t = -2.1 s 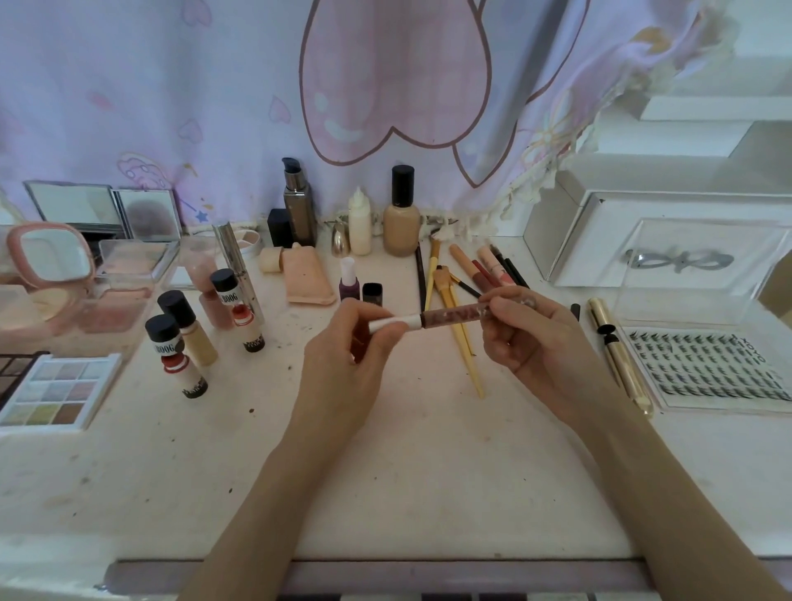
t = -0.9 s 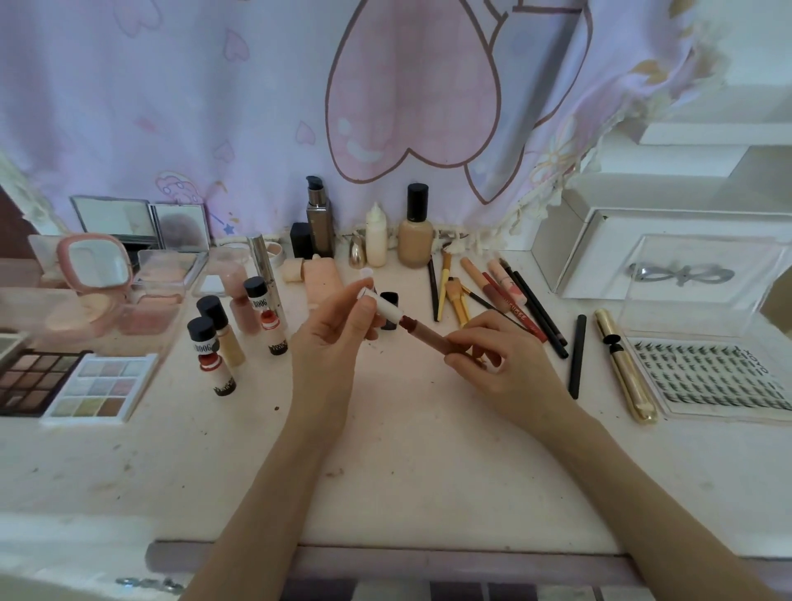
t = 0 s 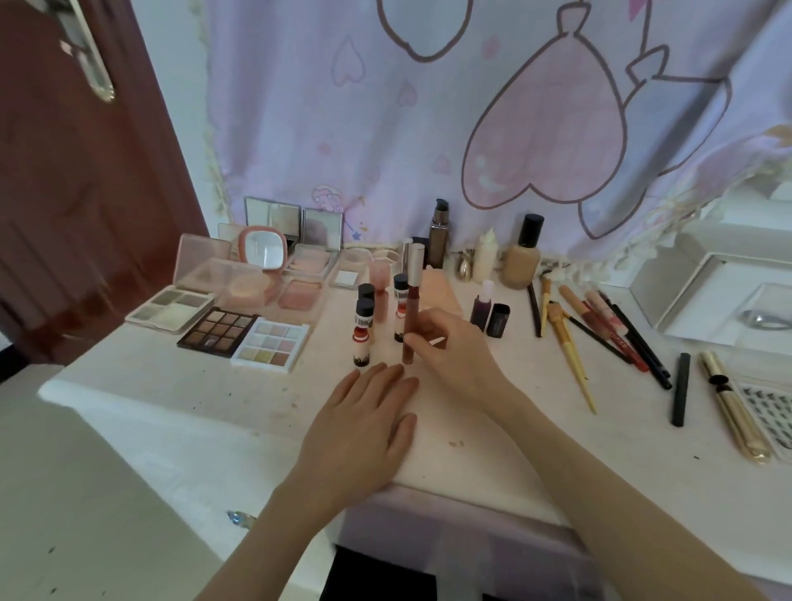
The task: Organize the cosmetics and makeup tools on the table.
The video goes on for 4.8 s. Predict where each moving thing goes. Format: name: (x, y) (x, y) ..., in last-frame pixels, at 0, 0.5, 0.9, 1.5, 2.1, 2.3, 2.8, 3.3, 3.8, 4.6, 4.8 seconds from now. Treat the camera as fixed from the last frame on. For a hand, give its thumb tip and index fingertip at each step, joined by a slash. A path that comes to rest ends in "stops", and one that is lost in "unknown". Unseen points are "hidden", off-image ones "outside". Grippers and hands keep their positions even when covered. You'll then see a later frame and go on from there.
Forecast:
peach and mauve lip tint tube: (584, 311) (584, 311) (584, 311) (584, 311) (594, 290) (605, 283) (571, 342) (548, 333) (559, 354) (544, 354) (547, 358)
left hand: (407, 415)/(406, 391) (407, 415)/(408, 389) (414, 411)/(420, 364) (541, 394)/(549, 354) (544, 388)/(554, 349) (547, 388)/(554, 349) (553, 364)/(538, 353) (502, 334)/(512, 368) (541, 357)/(520, 376) (545, 362)/(537, 359) (537, 371)/(533, 363)
right hand: (405, 336)/(403, 328) (402, 345)/(400, 334) (440, 356)/(438, 342) (609, 320)/(607, 320) (597, 301)/(609, 318) (620, 290)/(621, 291) (590, 312)/(576, 333) (574, 318)/(559, 326) (570, 328)/(561, 335) (553, 332)/(553, 350) (554, 342)/(562, 346)

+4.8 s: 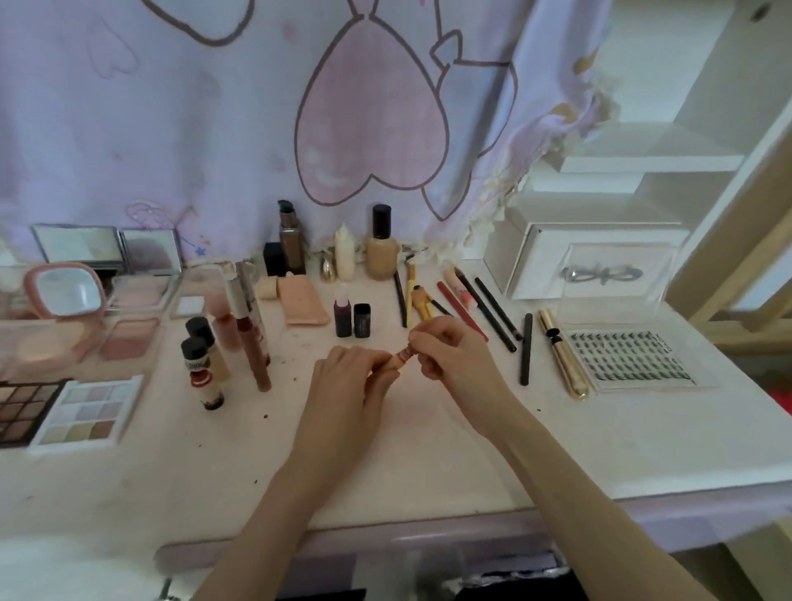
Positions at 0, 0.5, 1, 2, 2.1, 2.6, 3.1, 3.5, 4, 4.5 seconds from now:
peach and mauve lip tint tube: (402, 357) (312, 368) (160, 388) (246, 367) stops
slim pink lipstick: (462, 292) (462, 292) (462, 292) (462, 292) (462, 292) (462, 292) (462, 292) (460, 287) (432, 315) (421, 349)
peach lipstick cap: (450, 278) (450, 278) (450, 278) (450, 278) (450, 278) (450, 278) (450, 278) (450, 275) (397, 309) (392, 360)
left hand: (398, 369)/(396, 360) (308, 404)/(311, 392) (181, 419)/(183, 405) (257, 399)/(253, 386) (257, 399)/(254, 388) (277, 427)/(264, 412) (414, 383)/(412, 345) (415, 381)/(413, 342) (392, 367)/(366, 309) (389, 355)/(394, 358)
right hand: (408, 337)/(414, 341) (362, 374)/(350, 362) (311, 399)/(308, 358) (310, 402)/(311, 364) (311, 401)/(311, 362) (319, 409)/(317, 367) (474, 306)/(473, 307) (466, 286)/(478, 299) (431, 313)/(432, 318) (429, 333)/(420, 348)

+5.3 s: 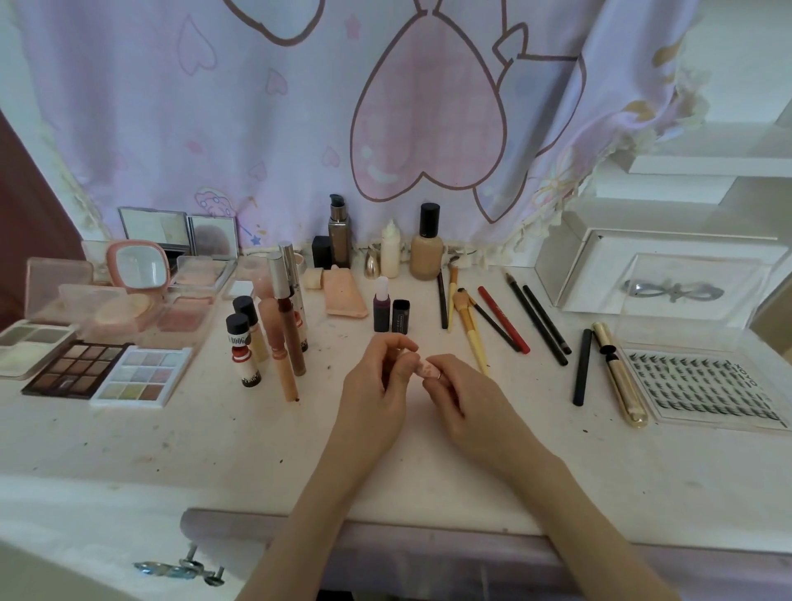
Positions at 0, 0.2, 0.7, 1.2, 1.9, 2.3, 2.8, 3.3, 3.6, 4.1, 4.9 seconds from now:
slim pink lipstick: (432, 372) (429, 372) (439, 378) (446, 366) (434, 309) (425, 308) stops
peach lipstick cap: (417, 364) (416, 364) (412, 363) (400, 350) (390, 345) (384, 341) (398, 337) (449, 314) (443, 310) (441, 318) (441, 319)
left hand: (410, 351)/(420, 346) (408, 351)/(417, 348) (397, 344)/(404, 340) (379, 341)/(389, 330) (382, 349)/(382, 327) (379, 345)/(379, 325) (384, 341)/(381, 332) (414, 365)/(411, 335) stops
right hand: (421, 377)/(413, 371) (416, 377)/(415, 378) (407, 384)/(418, 369) (430, 373)/(434, 362) (427, 308)/(433, 299) (416, 309)/(424, 300) (421, 338)/(417, 335) (452, 300)/(444, 314) (443, 293)/(439, 307) (446, 309)/(443, 304) (467, 302)/(474, 317)

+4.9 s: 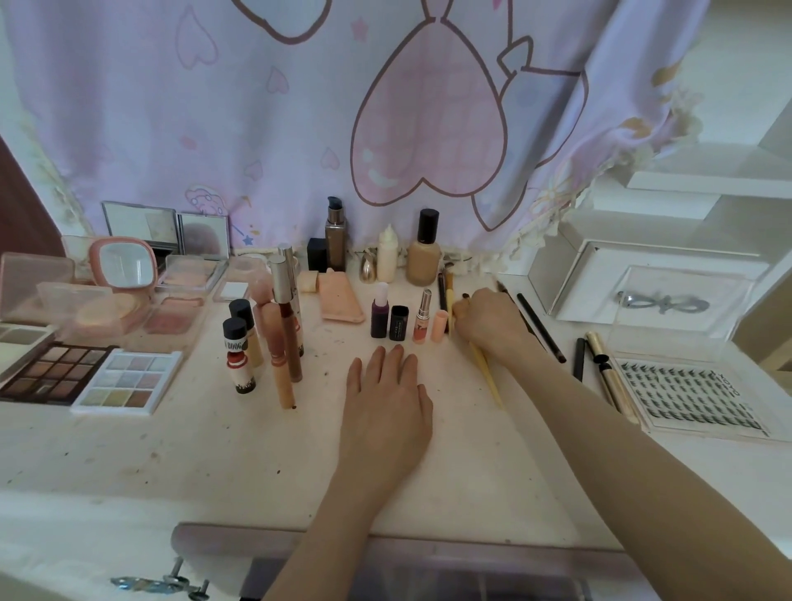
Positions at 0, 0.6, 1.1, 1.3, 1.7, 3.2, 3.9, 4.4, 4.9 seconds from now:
bunch of yellow and black makeup brushes: (476, 347) (547, 331) (553, 321) (514, 310) (487, 316) (475, 305) (534, 312) (474, 339) (471, 323)
left hand: (418, 375)/(412, 339) (488, 368)/(499, 342) (494, 342)/(482, 330) (480, 354)/(474, 350) (480, 364)/(468, 365) (452, 405)/(441, 401) (452, 345)/(473, 348) (454, 332)/(479, 339) (439, 343)/(442, 330)
right hand: (465, 309)/(471, 324) (530, 314)/(533, 319) (526, 317)/(532, 327) (486, 321)/(510, 326) (475, 333)/(487, 329) (446, 302)/(464, 303) (500, 328)/(507, 334) (448, 371)/(454, 381) (453, 298)/(457, 322)

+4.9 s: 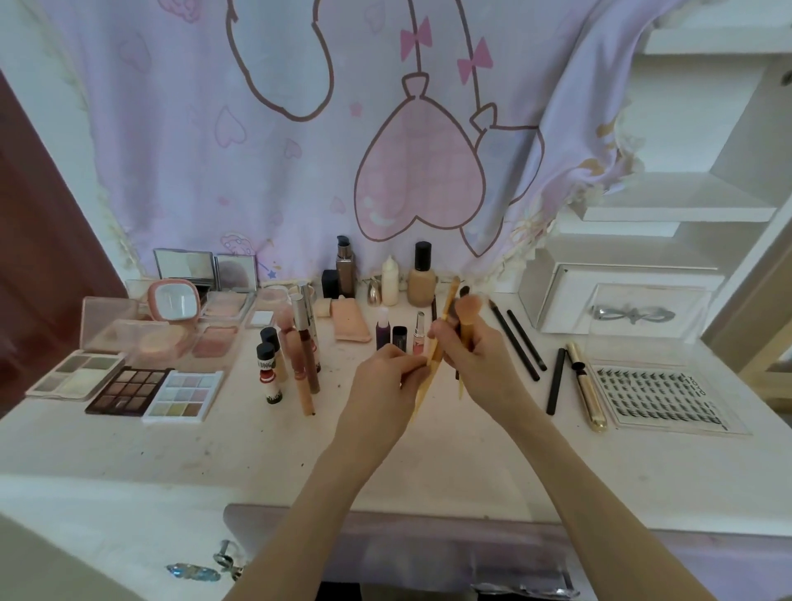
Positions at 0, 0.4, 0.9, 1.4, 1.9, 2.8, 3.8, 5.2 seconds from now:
bunch of yellow and black makeup brushes: (448, 341) (464, 343) (451, 360) (415, 378) (264, 399) (172, 436) stops
left hand: (426, 358)/(430, 347) (426, 380)/(426, 365) (398, 389)/(407, 374) (422, 365)/(425, 352) (229, 406)/(234, 397) (111, 468)/(117, 452) (122, 476)/(129, 450) (387, 480)/(402, 445)
right hand: (435, 321)/(439, 340) (458, 317)/(447, 322) (432, 361)/(422, 365) (387, 392)/(379, 416) (236, 431)/(226, 443) (142, 450)/(137, 418) (149, 510)/(163, 438) (428, 463)/(419, 422)

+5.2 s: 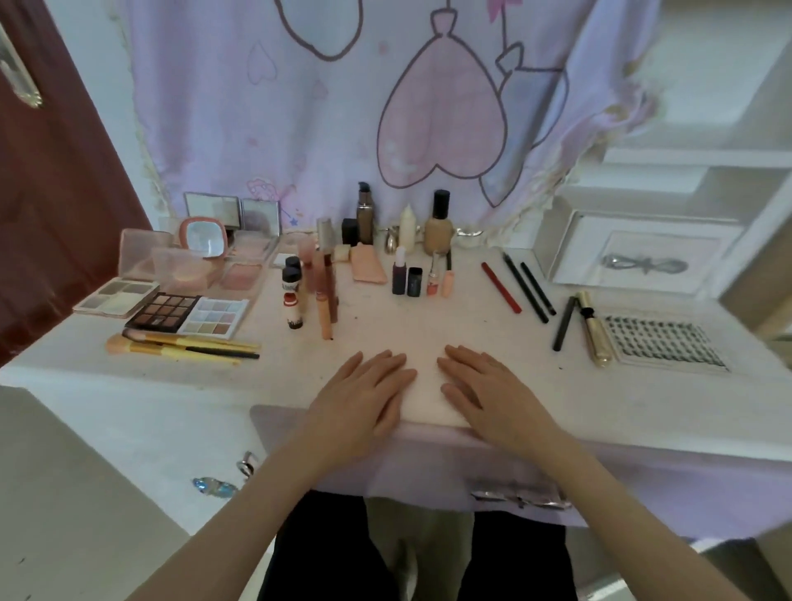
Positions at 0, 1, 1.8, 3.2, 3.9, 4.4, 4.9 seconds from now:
red eyeliner pen: (501, 288) (503, 277) (491, 332) (528, 353) (606, 304) (567, 309) (568, 327)
red eyeliner cap: hidden (485, 261) (467, 333) (460, 336) (557, 325) (529, 324) hidden
left hand: (401, 391)/(416, 366) (464, 337)/(467, 303) (473, 335)/(464, 343) (460, 334)/(470, 322) (561, 319)/(557, 325) (536, 320)/(529, 321) (565, 300)/(552, 304)
right hand: (439, 381)/(432, 349) (512, 283)/(511, 284) (487, 327)/(483, 328) (539, 359)/(535, 354) (613, 313)/(612, 299) (568, 333)/(571, 330) (608, 337)/(606, 330)

